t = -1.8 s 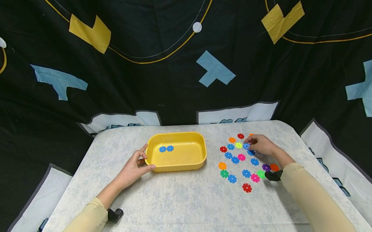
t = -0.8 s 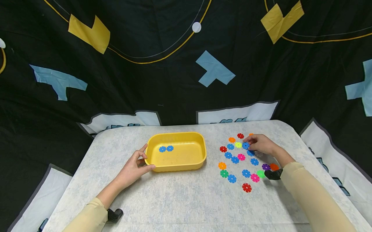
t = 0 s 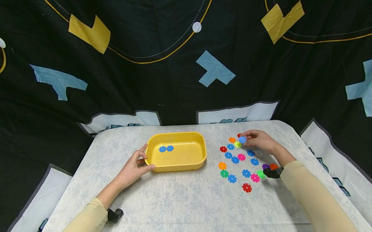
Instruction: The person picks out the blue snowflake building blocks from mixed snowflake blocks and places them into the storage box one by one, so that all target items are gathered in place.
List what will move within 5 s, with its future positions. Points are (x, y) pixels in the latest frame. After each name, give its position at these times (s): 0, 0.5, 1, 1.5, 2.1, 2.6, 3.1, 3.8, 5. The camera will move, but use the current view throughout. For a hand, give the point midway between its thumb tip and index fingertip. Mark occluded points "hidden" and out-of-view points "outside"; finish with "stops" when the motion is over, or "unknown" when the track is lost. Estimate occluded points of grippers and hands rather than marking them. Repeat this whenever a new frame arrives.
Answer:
blue snowflake block: (242, 139) (235, 136) (221, 137) (207, 135) (191, 132) (181, 135) (177, 140) (177, 148) (177, 147)
right hand: (237, 139) (230, 136) (217, 136) (203, 135) (186, 132) (176, 136) (173, 141) (172, 148) (175, 144)

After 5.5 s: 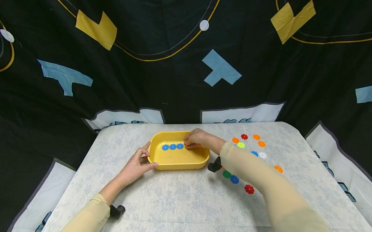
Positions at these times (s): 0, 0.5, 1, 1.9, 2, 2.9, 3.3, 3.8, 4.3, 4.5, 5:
right hand: (180, 141) (186, 137) (203, 131) (238, 140) (240, 142) (249, 151) stops

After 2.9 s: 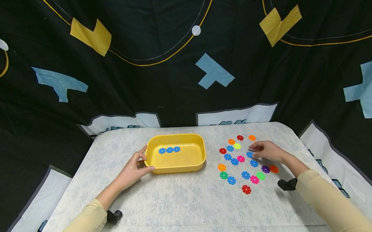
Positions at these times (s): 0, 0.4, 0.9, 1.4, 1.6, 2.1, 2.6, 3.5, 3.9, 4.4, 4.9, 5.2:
blue snowflake block: (250, 155) (250, 155) (250, 155) (250, 154) (250, 155) (249, 154) (247, 154) (246, 154) (245, 153) (244, 148) (237, 144) (231, 143)
right hand: (245, 152) (245, 153) (244, 154) (244, 154) (244, 154) (244, 154) (241, 154) (239, 154) (240, 151) (238, 146) (233, 143) (227, 143)

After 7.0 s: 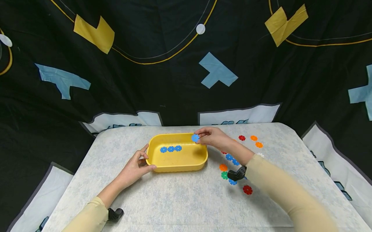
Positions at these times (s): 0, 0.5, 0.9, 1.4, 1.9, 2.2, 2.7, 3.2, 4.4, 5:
blue snowflake block: (195, 138) (188, 137) (184, 138) (180, 144) (182, 148) (184, 147) stops
right hand: (192, 138) (184, 137) (180, 138) (178, 143) (178, 147) (180, 146) (182, 146) (184, 143) (186, 136) (208, 131)

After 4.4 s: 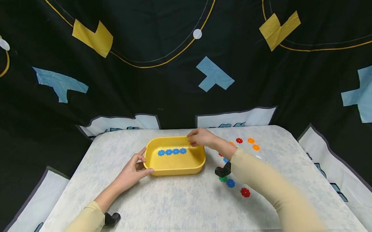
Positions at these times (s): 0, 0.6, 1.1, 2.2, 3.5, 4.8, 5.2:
right hand: (184, 138) (206, 133) (223, 139) (244, 155) (247, 163) stops

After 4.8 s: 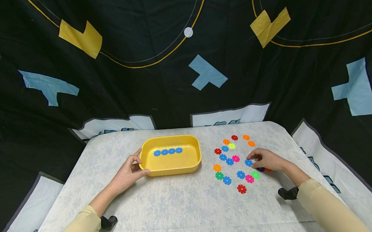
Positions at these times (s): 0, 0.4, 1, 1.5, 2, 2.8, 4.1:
blue snowflake block: (249, 163) (249, 163) (248, 164) (248, 164) (247, 164) (248, 162) (242, 149)
right hand: (243, 162) (244, 162) (243, 162) (244, 162) (242, 162) (242, 160) (236, 148)

